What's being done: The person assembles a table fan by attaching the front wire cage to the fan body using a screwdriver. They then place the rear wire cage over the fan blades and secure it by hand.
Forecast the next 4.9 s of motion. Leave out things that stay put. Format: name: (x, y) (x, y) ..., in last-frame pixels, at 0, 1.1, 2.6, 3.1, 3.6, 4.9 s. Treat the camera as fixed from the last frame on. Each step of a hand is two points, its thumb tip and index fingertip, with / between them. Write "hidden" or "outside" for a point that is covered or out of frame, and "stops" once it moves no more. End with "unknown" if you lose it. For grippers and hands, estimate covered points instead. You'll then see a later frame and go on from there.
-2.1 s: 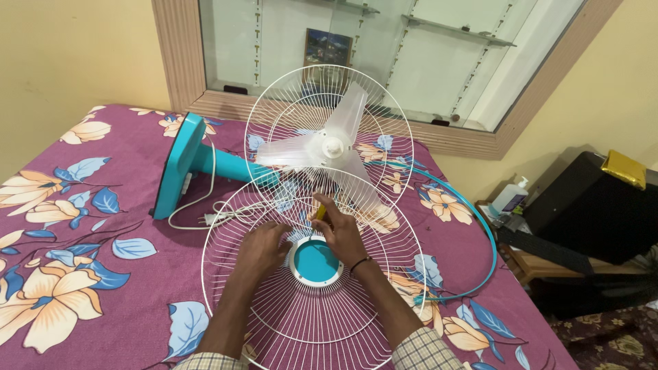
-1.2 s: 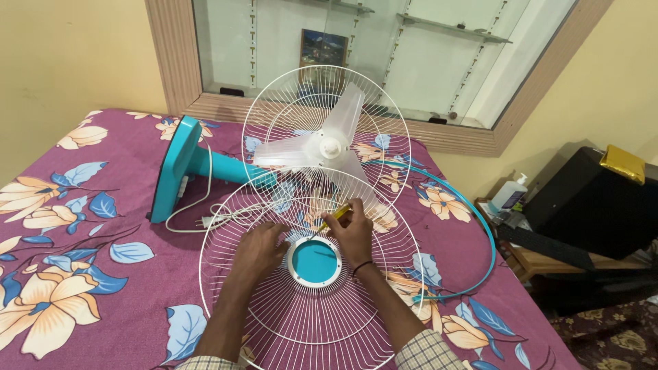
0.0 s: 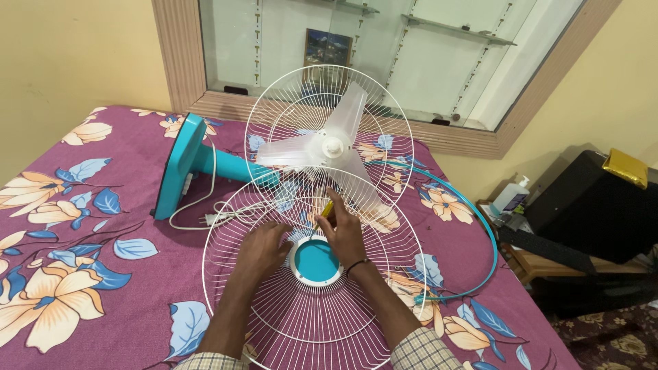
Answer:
yellow-handled screwdriver: (325, 214) (336, 217) (340, 205) (336, 218) stops
right hand: (315, 216)/(327, 189) (326, 212)/(345, 203) (336, 209)/(347, 185) (328, 213)/(347, 204) stops

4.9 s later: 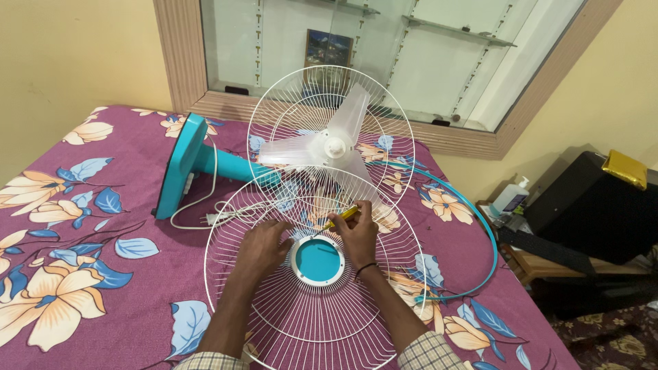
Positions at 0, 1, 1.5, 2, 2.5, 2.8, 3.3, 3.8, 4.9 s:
yellow-handled screwdriver: (339, 218) (336, 218) (327, 215) (330, 213) (336, 216) (336, 216) (324, 218) (322, 306) (322, 306)
right hand: (332, 213)/(349, 205) (329, 215)/(346, 206) (319, 219)/(333, 191) (327, 217)/(332, 188) (329, 214)/(348, 201) (328, 214)/(346, 201) (323, 222)/(322, 203) (325, 230)/(318, 221) (314, 240)/(314, 237)

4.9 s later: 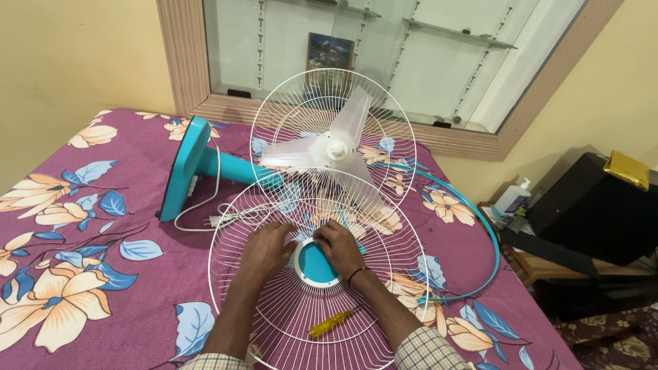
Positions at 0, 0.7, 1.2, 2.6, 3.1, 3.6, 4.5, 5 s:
yellow-handled screwdriver: (332, 323) (332, 323) (332, 323) (332, 323) (332, 323) (332, 323) (332, 323) (322, 351)
left hand: (295, 248)/(295, 231) (296, 247)/(295, 231) (300, 246)/(298, 230) (343, 301)/(351, 276) (342, 297)/(340, 259) (343, 297)/(340, 260) (304, 244)/(301, 233) (288, 250)/(283, 240)
right hand: (316, 241)/(316, 238) (322, 230)/(322, 229) (343, 245)/(342, 240) (444, 282)/(445, 281) (427, 288)/(425, 281) (425, 283)/(422, 277) (331, 298)/(327, 280) (300, 332)/(296, 318)

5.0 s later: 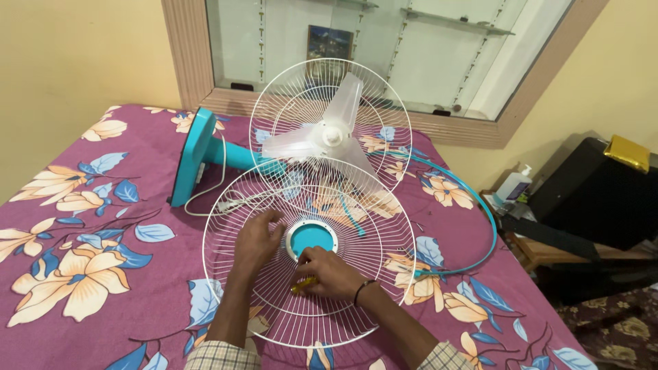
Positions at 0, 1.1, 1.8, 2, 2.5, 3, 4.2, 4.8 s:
yellow-handled screwdriver: (303, 285) (321, 201) (316, 221) (316, 222) (313, 224) (309, 226) (292, 222) (310, 224)
left hand: (285, 226)/(281, 218) (282, 227)/(287, 216) (276, 231)/(280, 217) (275, 234)/(278, 220) (274, 232)/(278, 218) (275, 231)/(278, 216) (274, 221)/(276, 210) (272, 218)/(273, 207)
right hand: (298, 300)/(294, 287) (329, 192)/(335, 190) (316, 214)/(319, 213) (313, 218)/(318, 215) (310, 220)/(316, 217) (306, 223)/(313, 218) (287, 225)/(290, 218) (316, 219)/(308, 210)

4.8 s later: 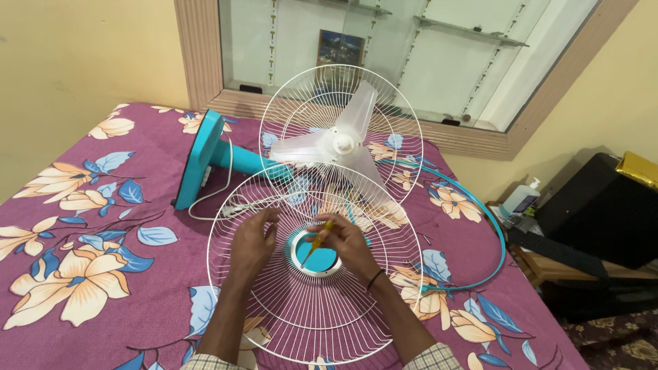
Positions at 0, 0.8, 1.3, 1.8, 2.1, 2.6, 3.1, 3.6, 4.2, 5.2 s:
right hand: (323, 230)/(314, 220) (315, 229)/(329, 231) (312, 233)/(323, 230) (309, 238)/(299, 217) (325, 226)/(320, 214) (315, 231)/(329, 230) (312, 232)/(328, 230) (307, 235)/(319, 231) (319, 236)/(311, 211) (312, 231)/(327, 229)

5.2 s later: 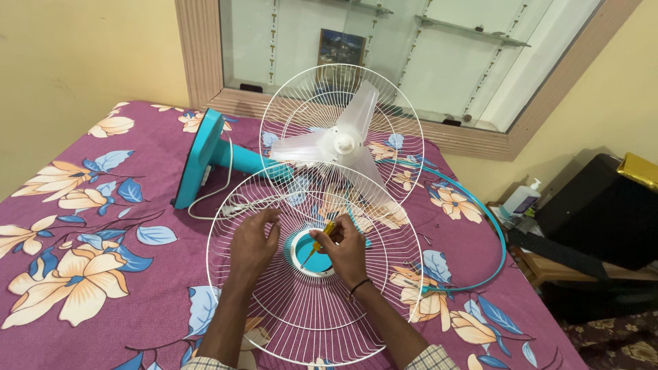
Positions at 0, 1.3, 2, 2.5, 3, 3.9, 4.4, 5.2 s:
right hand: (313, 231)/(327, 230) (328, 223)/(329, 206) (313, 232)/(328, 228) (310, 235)/(323, 228) (312, 241)/(305, 209) (317, 228)/(333, 229) (312, 232)/(329, 231) (310, 235)/(327, 231)

